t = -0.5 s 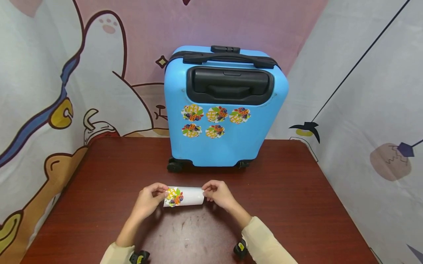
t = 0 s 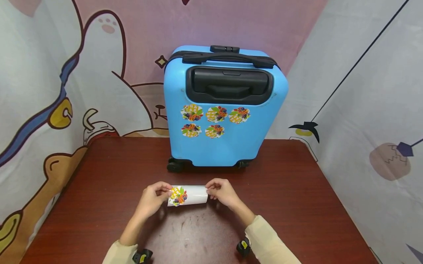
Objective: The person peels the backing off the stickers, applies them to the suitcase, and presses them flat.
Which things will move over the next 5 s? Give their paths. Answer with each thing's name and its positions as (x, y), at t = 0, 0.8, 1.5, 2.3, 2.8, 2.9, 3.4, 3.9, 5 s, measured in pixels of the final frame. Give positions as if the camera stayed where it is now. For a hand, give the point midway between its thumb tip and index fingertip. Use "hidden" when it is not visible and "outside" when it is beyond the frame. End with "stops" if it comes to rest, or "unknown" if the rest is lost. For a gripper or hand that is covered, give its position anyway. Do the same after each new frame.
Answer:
round colorful fruit sticker: (178, 196) (187, 196) (190, 197) (190, 198) (191, 201) (192, 201) (197, 196) (203, 192) (203, 187)
curled white backing paper: (188, 195) (196, 198) (196, 199) (196, 200) (195, 197) (195, 197) (185, 196) (175, 199) (177, 200)
left hand: (176, 192) (186, 191) (190, 192) (189, 191) (189, 192) (188, 193) (175, 190) (162, 195) (191, 187)
right hand: (211, 191) (200, 186) (199, 191) (199, 194) (201, 197) (202, 196) (208, 193) (213, 188) (213, 184)

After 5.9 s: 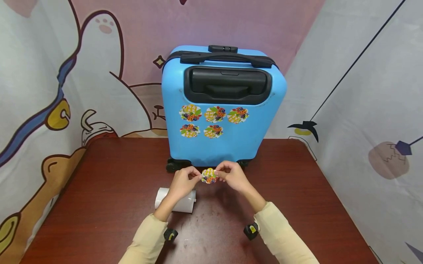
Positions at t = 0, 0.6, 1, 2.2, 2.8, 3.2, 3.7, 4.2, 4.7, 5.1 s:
round colorful fruit sticker: (209, 176) (218, 158) (223, 150) (234, 135) stops
left hand: (206, 177) (214, 159) (219, 150) (230, 134) stops
right hand: (220, 173) (228, 156) (233, 147) (246, 131) (247, 130) (247, 130) (247, 129) (249, 130) (243, 134) (240, 127)

